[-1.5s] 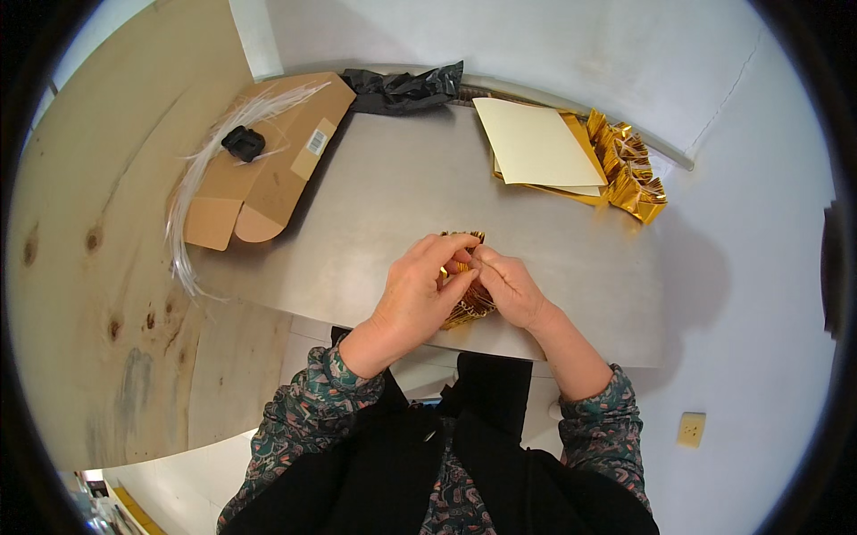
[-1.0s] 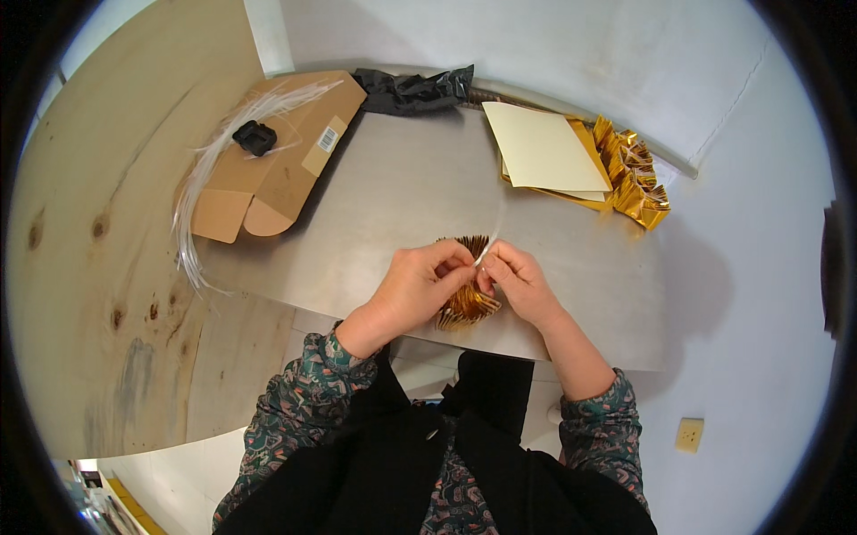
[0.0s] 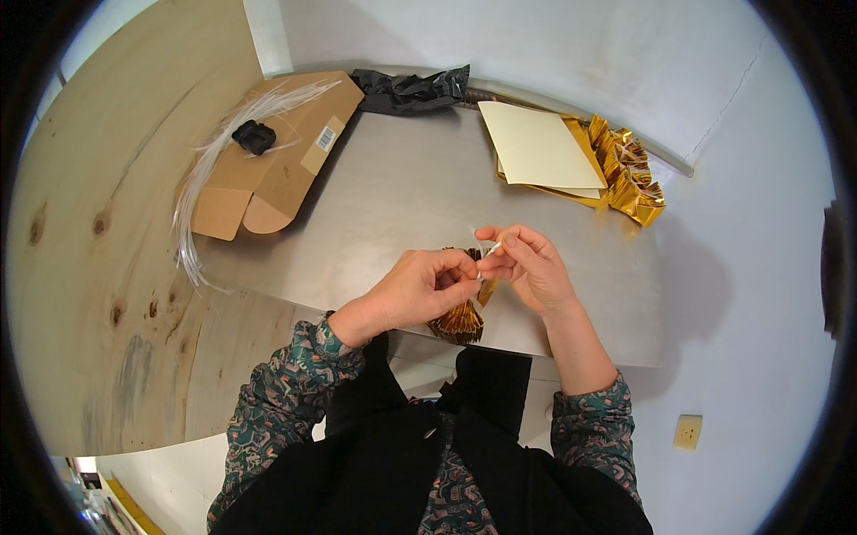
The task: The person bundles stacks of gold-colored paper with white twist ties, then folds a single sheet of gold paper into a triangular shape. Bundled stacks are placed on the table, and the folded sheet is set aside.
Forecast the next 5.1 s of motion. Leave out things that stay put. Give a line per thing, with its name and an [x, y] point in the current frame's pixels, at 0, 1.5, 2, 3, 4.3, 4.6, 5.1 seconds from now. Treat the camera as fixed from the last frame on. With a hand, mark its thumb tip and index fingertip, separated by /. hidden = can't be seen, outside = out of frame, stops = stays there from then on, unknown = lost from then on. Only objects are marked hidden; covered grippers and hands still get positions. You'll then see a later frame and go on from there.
tied bundle of folded gold paper: [461, 294] [456, 268] [459, 271] [452, 269] [450, 262] [487, 247] [486, 240]
left hand: [474, 281]/[470, 285] [456, 272]/[455, 263] [455, 260]/[459, 254] [454, 257]/[459, 254] [432, 265]/[436, 257] [480, 299]/[488, 265] [476, 275]/[446, 212]
right hand: [508, 234]/[493, 244] [468, 281]/[466, 274] [464, 256]/[459, 247] [461, 264]/[459, 250] [484, 244]/[469, 252] [495, 237]/[486, 230] [534, 272]/[539, 221]

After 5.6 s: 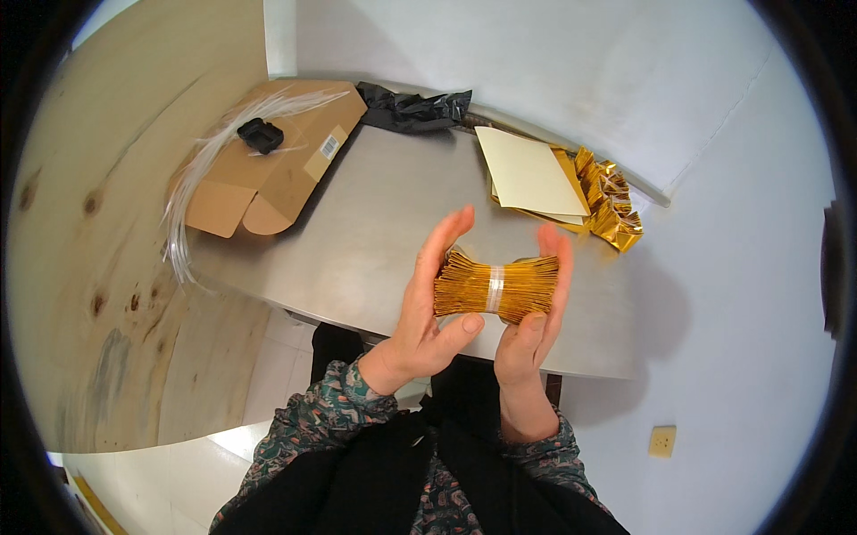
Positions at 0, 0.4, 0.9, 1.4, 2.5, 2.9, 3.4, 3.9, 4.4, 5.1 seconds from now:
tied bundle of folded gold paper: [495, 288] [488, 285] [492, 285] [499, 282] [600, 268] [604, 261] stops
tied bundle of folded gold paper: [617, 225] [617, 225] [617, 225] [617, 225] [617, 225] [617, 225] [609, 234] [609, 235] [677, 209] [530, 276]
left hand: [485, 317]/[456, 213] [404, 301]/[456, 202] [390, 309]/[458, 207] [404, 314]/[455, 208] [538, 292]/[534, 283] [532, 294]/[532, 288] [533, 296]/[534, 292] [537, 296]/[537, 294] [560, 287]/[557, 244] [492, 301]/[494, 240]
right hand: [537, 311]/[561, 233] [538, 330]/[564, 247] [560, 344]/[562, 252] [541, 340]/[547, 251] [593, 283]/[598, 261] [632, 232]/[647, 226] [618, 241]/[619, 241] [613, 243]/[612, 239] [671, 233]/[665, 226] [593, 328]/[609, 284]

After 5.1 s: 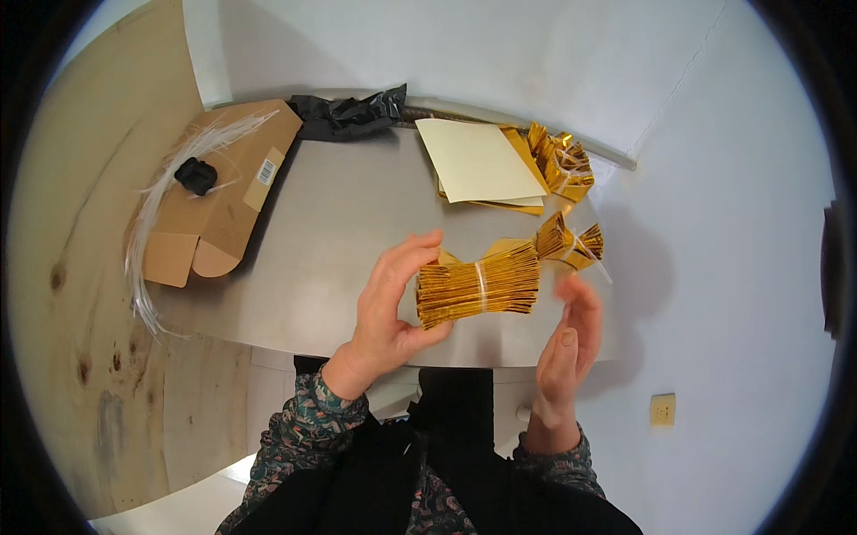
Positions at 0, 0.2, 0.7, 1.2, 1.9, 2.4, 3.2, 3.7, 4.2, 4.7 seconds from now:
tied bundle of folded gold paper: [479, 285] [494, 303] [464, 306] [458, 297] [452, 310] [452, 261] [431, 284] [404, 295] [400, 300] [411, 306]
left hand: [447, 311]/[436, 250] [465, 337]/[451, 256] [427, 313]/[416, 224] [354, 313]/[428, 239] [348, 336]/[416, 283] [398, 237]/[419, 241] [437, 275]/[431, 248] [371, 283]/[404, 268] [362, 285]/[397, 271] [378, 296]/[406, 270]
right hand: [558, 330]/[574, 275] [527, 319]/[548, 231] [512, 324]/[522, 241] [546, 333]/[521, 232] [545, 333]/[486, 279] [510, 238]/[486, 247] [445, 215]/[459, 218] [430, 319]/[431, 294] [425, 326]/[428, 317] [426, 321]/[431, 309]

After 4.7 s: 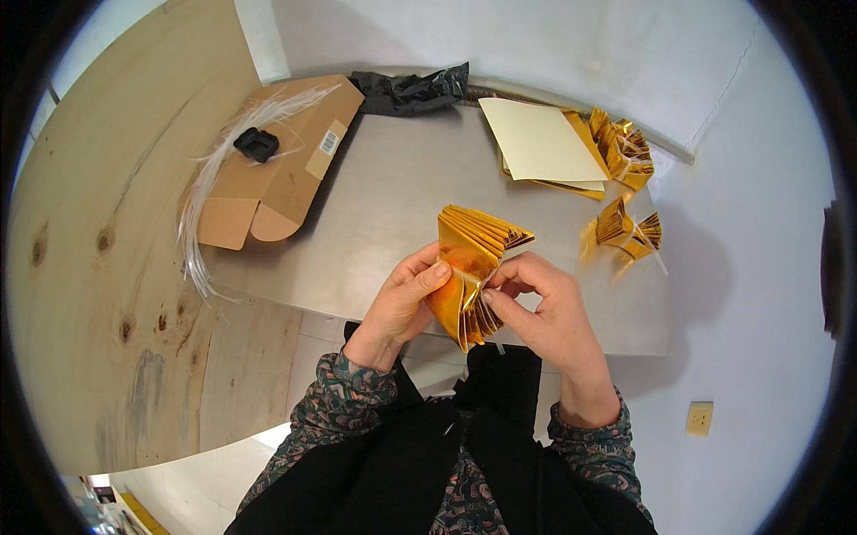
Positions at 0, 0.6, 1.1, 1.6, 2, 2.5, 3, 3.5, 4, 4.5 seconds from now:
tied bundle of folded gold paper: [473, 277] [476, 268] [483, 276] [494, 281] stops
left hand: [440, 265]/[469, 243] [446, 255]/[476, 255] [469, 270]/[468, 249] [497, 289]/[505, 271] [496, 290]/[502, 274] [493, 291]/[504, 274] [490, 284]/[495, 276] [488, 278]/[494, 273] stops
right hand: [486, 293]/[492, 282] [507, 273]/[511, 275] [499, 271]/[498, 273] [518, 271]/[515, 267] [534, 264]/[528, 257] [544, 256]/[538, 253] [529, 263]/[533, 255] [509, 294]/[507, 298] [508, 261]/[500, 272] [536, 255]/[524, 267]

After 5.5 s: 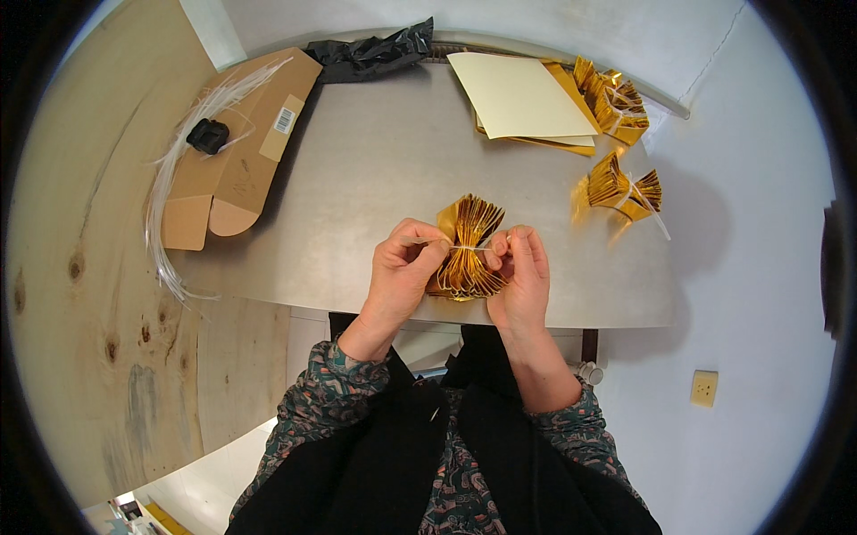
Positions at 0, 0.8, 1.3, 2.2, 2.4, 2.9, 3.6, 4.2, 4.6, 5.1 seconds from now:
tied bundle of folded gold paper: [469, 249] [465, 249] [457, 243] [445, 249] stops
left hand: [444, 241]/[445, 244] [442, 242]/[448, 241] [434, 232]/[442, 235] [447, 233]/[441, 226] [450, 233]/[440, 229] [454, 240]/[445, 234] [448, 232]/[445, 229] [442, 238]/[439, 244] [435, 249]/[431, 243] [441, 242]/[438, 234]
right hand: [520, 228]/[512, 243] [509, 221]/[501, 235] [511, 210]/[502, 229] [476, 245]/[473, 250] [468, 234]/[463, 232] [459, 219]/[464, 210] [468, 244]/[466, 237] [469, 257]/[455, 251] [468, 257]/[454, 248] [450, 240]/[443, 233]

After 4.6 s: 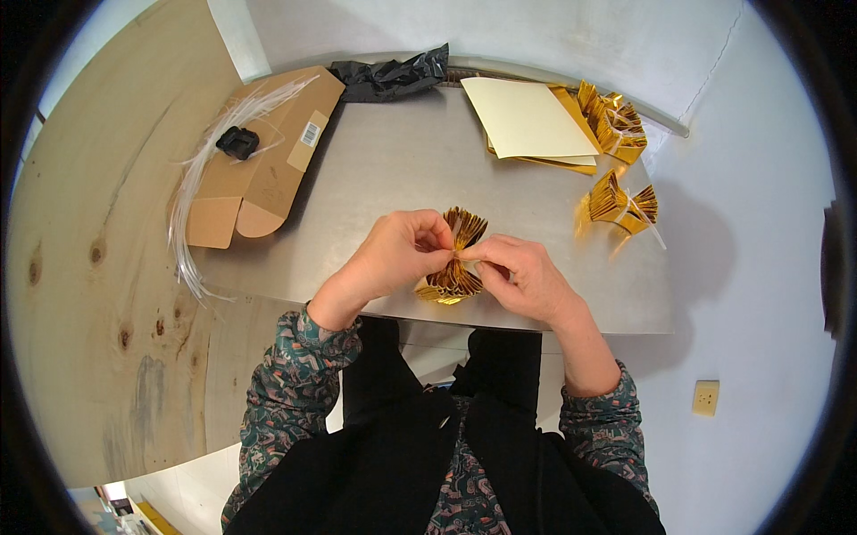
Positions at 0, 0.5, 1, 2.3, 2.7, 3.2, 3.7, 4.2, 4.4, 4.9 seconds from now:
left hand: [448, 257]/[445, 252] [455, 250]/[452, 241] [454, 252]/[456, 240] [457, 253]/[459, 244] [458, 255]/[460, 245] [456, 253]/[459, 245] [456, 254]/[453, 244] [437, 249]/[427, 235] [432, 254]/[423, 241] [424, 264]/[415, 249]
right hand: [478, 264]/[466, 256] [462, 249]/[456, 243] [463, 250]/[461, 249] [465, 251]/[460, 250] [466, 254]/[468, 248] [464, 254]/[462, 247] [467, 252]/[467, 248] [471, 254]/[481, 244] [476, 253]/[485, 245] [487, 242]/[482, 233]

